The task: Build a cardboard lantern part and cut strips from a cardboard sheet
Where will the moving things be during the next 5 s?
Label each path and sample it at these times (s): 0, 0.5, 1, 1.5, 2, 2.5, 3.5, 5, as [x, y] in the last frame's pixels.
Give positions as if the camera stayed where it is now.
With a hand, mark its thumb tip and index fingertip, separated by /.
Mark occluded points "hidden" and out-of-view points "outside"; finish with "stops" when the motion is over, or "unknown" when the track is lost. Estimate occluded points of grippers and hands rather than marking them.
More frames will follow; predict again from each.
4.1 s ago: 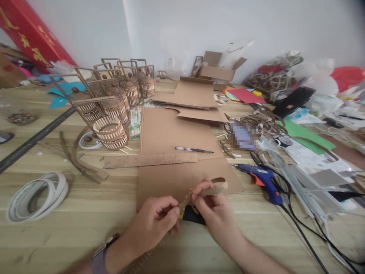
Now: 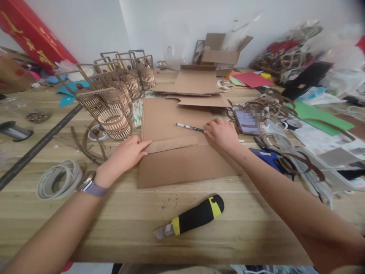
brown wooden ruler: [163, 145] [182, 165] [189, 165] [186, 165] [183, 165] [187, 167] [188, 169] [188, 170]
left hand: [144, 150]/[150, 142] [173, 167]/[180, 156] [160, 171]/[168, 167] [163, 173]/[168, 168] [162, 180]/[163, 167] [154, 174]/[161, 170] [148, 176]/[150, 178] [149, 177]/[150, 178]
right hand: [207, 130]/[207, 127] [217, 167]/[213, 156] [230, 163]/[221, 157] [226, 157]/[227, 163] [222, 157]/[221, 161] [229, 167]/[221, 159] [232, 169]/[224, 163] [234, 169]/[224, 163]

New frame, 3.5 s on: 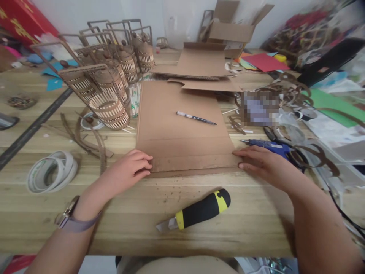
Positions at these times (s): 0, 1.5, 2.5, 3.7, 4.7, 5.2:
left hand: [149, 169]/[151, 171] [150, 170]/[151, 171] [149, 169]/[159, 168] [148, 166]/[160, 168] [197, 163]/[220, 164] unknown
right hand: [239, 162]/[230, 155] [242, 162]/[230, 155] [242, 162]/[230, 155] [241, 161]/[231, 154] [242, 161]/[231, 154] [224, 127]/[220, 127]

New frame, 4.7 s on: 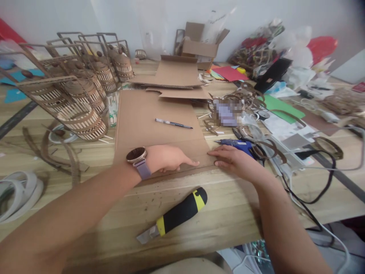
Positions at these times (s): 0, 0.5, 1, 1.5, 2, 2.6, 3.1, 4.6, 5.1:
brown wooden ruler: [174, 165] [178, 165] [183, 166] [173, 168] [175, 169] [169, 170] stops
black and clear pen: [174, 124] [174, 124] [211, 113] [222, 168] [269, 174] [215, 168] [216, 168] [216, 168] [258, 162]
right hand: [216, 160]/[207, 155] [197, 131]/[195, 131] [202, 120]/[202, 120] [207, 168]/[207, 170] [233, 157]/[230, 157] [207, 165]/[206, 164] [208, 165]/[206, 164] [207, 165]/[207, 164] [240, 149]/[227, 145]

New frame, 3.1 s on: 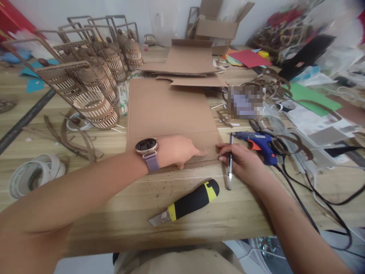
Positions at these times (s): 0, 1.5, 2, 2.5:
black and clear pen: [230, 161] [230, 161] [284, 155] [236, 164]
left hand: [181, 165]/[206, 154] [182, 157]/[210, 155] unknown
right hand: [220, 157]/[219, 157] [220, 157]/[220, 157] [261, 141]/[245, 136] [207, 162]/[206, 165]

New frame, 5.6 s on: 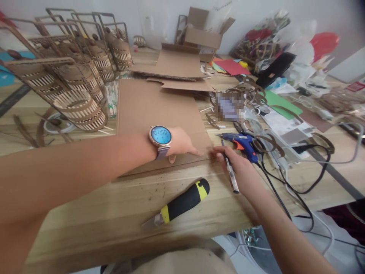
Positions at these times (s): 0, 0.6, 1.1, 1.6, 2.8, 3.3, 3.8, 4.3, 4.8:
black and clear pen: [230, 167] [232, 166] [181, 172] [178, 171] [176, 171] [194, 163] [241, 164] [199, 169] [189, 170]
left hand: [170, 156]/[202, 156] [140, 162]/[175, 159] [161, 163]/[168, 162] [167, 161]/[159, 165] [172, 161]/[156, 166] [144, 163]/[172, 161] [141, 160]/[174, 160] [138, 170]/[163, 159] [123, 171]/[148, 160]
right hand: [217, 154]/[212, 151] [211, 154]/[207, 147] [160, 173]/[158, 173] [157, 172]/[156, 173] [155, 173]/[155, 175] [173, 166]/[173, 169] [214, 155]/[210, 153] [185, 162]/[180, 158] [176, 162]/[172, 159]

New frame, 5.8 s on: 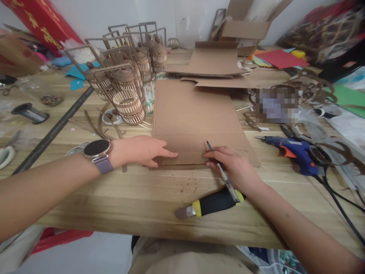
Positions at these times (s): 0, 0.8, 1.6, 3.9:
black and clear pen: [222, 172] [222, 172] [230, 166] [188, 170]
right hand: [208, 162]/[203, 159] [208, 162]/[202, 160] [212, 154]/[204, 147] [171, 170]/[166, 170]

